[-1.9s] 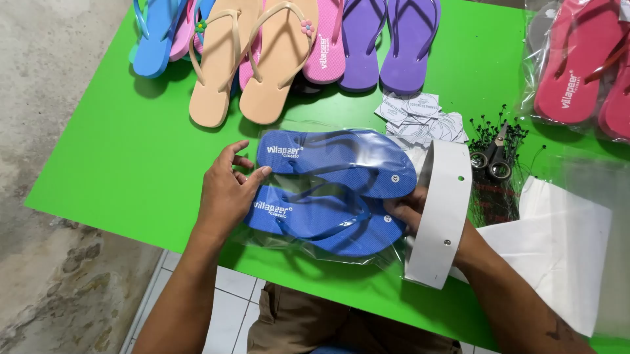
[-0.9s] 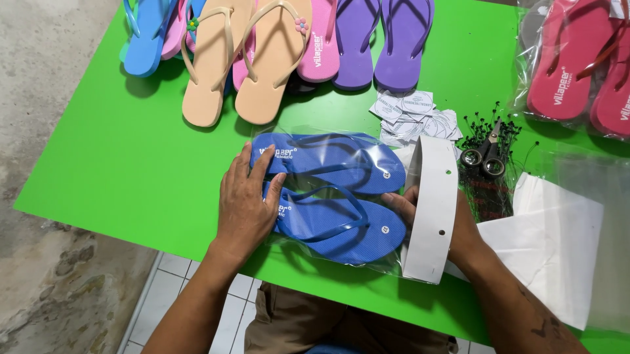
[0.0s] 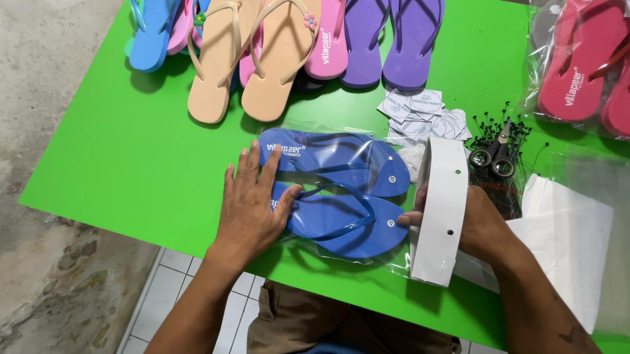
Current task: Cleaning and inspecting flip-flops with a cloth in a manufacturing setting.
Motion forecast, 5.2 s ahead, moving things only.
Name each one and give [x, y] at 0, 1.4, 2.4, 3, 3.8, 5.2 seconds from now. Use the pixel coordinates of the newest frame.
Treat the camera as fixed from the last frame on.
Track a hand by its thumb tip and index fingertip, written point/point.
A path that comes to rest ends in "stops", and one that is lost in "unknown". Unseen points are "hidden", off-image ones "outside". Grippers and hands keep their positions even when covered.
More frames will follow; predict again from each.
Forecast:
small square paper label with round logo: hidden hidden hidden [513, 113] [515, 144] [490, 160]
left hand: [296, 188]/[277, 147] [348, 151]/[342, 123] [417, 107]/[404, 106] [483, 98]/[456, 102] [471, 135]/[465, 128] [450, 158]/[441, 158]
right hand: [403, 224]/[417, 215] [442, 175]/[452, 195] [435, 189]/[447, 200] [502, 159]/[490, 179] [481, 162]/[479, 174] [490, 159]/[482, 167]

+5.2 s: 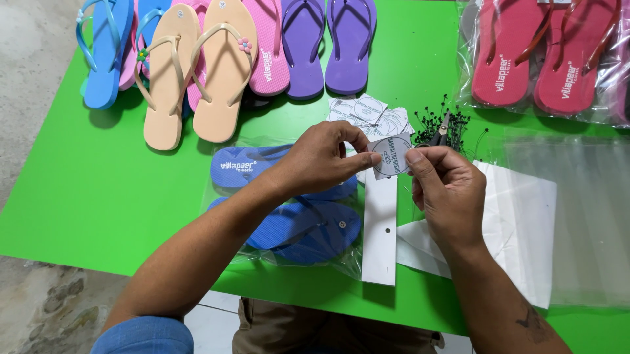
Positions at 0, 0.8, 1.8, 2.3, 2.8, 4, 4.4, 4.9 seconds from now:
pair of blue flip-flops in clear bag with white header: [297, 205] [297, 205] [276, 205] [283, 210] [284, 209] [316, 204] [335, 218] [326, 218]
small square paper label with round logo: [392, 155] [384, 165] [381, 206] [332, 209] [327, 204] [330, 153] [341, 170] [331, 169]
left hand: [374, 156]/[370, 157] [368, 164]/[363, 163] [373, 238]/[371, 249] [390, 244]/[388, 268] [358, 222]/[351, 222] [293, 107]/[289, 116] [311, 138]/[313, 149] [302, 131]/[308, 142]
right hand: [413, 153]/[410, 161] [398, 159]/[401, 162] [392, 198]/[401, 212] [354, 205]/[362, 221] [393, 160]/[398, 194] [420, 142]/[408, 151] [401, 140]/[403, 163] [409, 136]/[399, 156]

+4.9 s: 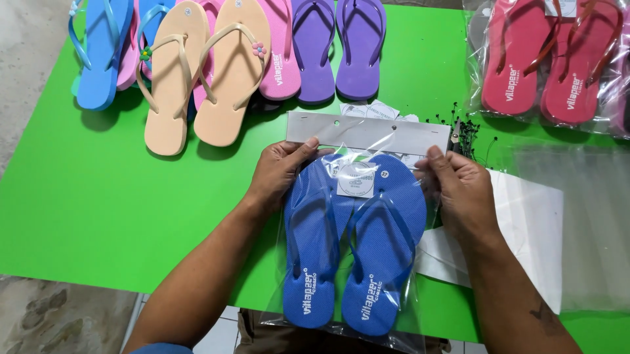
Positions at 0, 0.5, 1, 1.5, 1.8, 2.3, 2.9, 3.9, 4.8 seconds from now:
pair of blue flip-flops in clear bag with white header: [352, 231] [353, 239] [351, 234] [345, 210] [333, 196] [320, 184] [338, 216] [332, 182] [304, 148]
small square paper label with round logo: [356, 180] [359, 192] [353, 183] [342, 163] [325, 148] [308, 136] [335, 169] [320, 143] [271, 109]
left hand: [322, 140]/[325, 150] [328, 147]/[327, 158] [319, 139]/[324, 156] [301, 125]/[309, 143] [281, 116]/[290, 135] [261, 109]/[270, 126] [295, 124]/[298, 145] [269, 111]/[284, 127] [213, 105]/[234, 105]
right hand: [433, 147]/[421, 166] [393, 160]/[407, 179] [421, 149]/[416, 156] [425, 149]/[415, 162] [396, 174]/[398, 183] [395, 200]/[394, 208] [415, 166]/[404, 154] [419, 163]/[374, 176] [349, 216]/[356, 218]

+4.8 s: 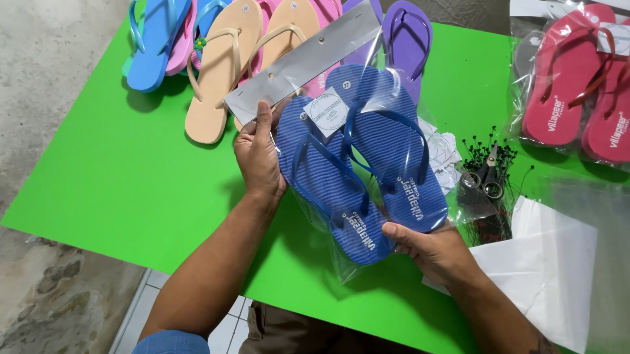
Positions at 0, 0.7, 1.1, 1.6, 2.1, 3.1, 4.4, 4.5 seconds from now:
pair of blue flip-flops in clear bag with white header: [352, 152] [523, 87] outside [628, 78] [621, 80] [613, 73] stops
small square paper label with round logo: [328, 111] outside hidden hidden hidden outside stops
left hand: [266, 101]/[285, 103] [300, 113]/[331, 132] [343, 132]/[355, 150] [346, 132]/[353, 144] [365, 145]/[360, 157] [383, 163]/[362, 172] [393, 147]/[377, 165] [393, 147]/[375, 168]
right hand: [384, 226]/[390, 229] [547, 172]/[544, 146] outside outside/[617, 143] [610, 72]/outside [541, 149]/[616, 97] [425, 236]/[440, 247] [426, 234]/[440, 248]

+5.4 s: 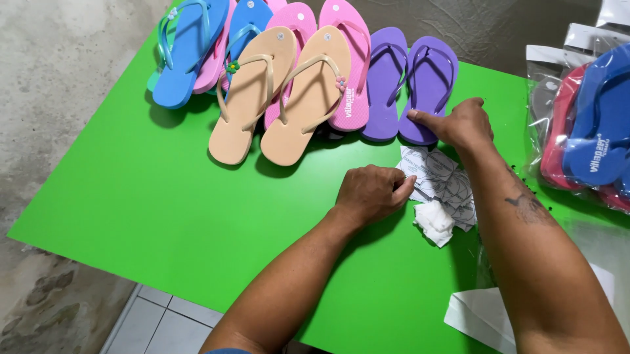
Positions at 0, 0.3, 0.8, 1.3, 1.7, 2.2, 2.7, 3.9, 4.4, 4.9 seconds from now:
purple flip-flop: [428, 89] [463, 60] [446, 158] [449, 191] [419, 207] [421, 217] [418, 218] [413, 226] [417, 240] [414, 222]
left hand: [412, 179]/[392, 196] [412, 176]/[394, 194] [455, 207]/[432, 183] [428, 187]/[426, 211] [413, 163]/[419, 163] [422, 165]/[420, 178] [412, 159]/[408, 177] [424, 171]/[422, 187] [429, 175]/[424, 206] [415, 159]/[415, 180]
right hand: [407, 117]/[471, 114] [455, 86]/[466, 115] [467, 208]/[459, 230] [477, 193]/[485, 178] [448, 201]/[459, 189] [477, 182]/[456, 179] [457, 196]/[456, 184] [468, 197]/[454, 183] [464, 185]/[504, 156] [457, 184]/[461, 184]

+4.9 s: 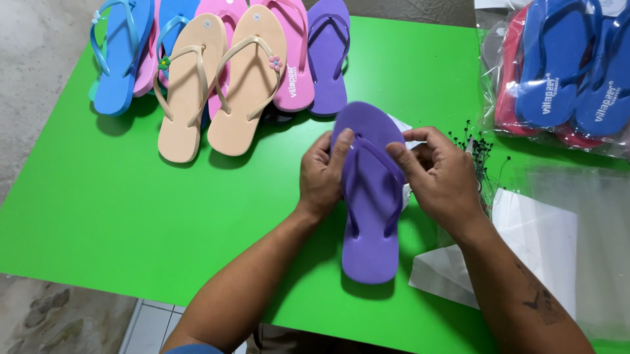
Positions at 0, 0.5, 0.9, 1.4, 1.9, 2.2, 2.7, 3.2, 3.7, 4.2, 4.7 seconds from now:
purple flip-flop: [370, 192] [323, 150] [327, 157] [343, 186] [347, 190] [352, 200] [357, 206] [358, 209] [354, 195] [373, 199] [348, 173]
small crumpled white cloth: hidden hidden [389, 190] [392, 188] [421, 157] [418, 160] [404, 162] [395, 167] [407, 166] [405, 160] [387, 167]
left hand: [347, 127]/[352, 149] [271, 111]/[292, 126] [286, 104]/[302, 105] [326, 124]/[327, 138] [344, 126]/[345, 137] [358, 139]/[358, 148] [367, 145]/[368, 154] [370, 149]/[370, 155] [356, 133]/[356, 135] [377, 151]/[372, 169] [337, 120]/[335, 139]
right hand: [390, 146]/[397, 146] [343, 200]/[365, 177] [460, 124]/[447, 133] [385, 194]/[401, 175] [428, 154]/[420, 144] [421, 149]/[406, 141] [396, 154]/[396, 144] [389, 166]/[386, 157] [391, 152]/[394, 150] [393, 147]/[397, 146] [375, 151]/[383, 156]

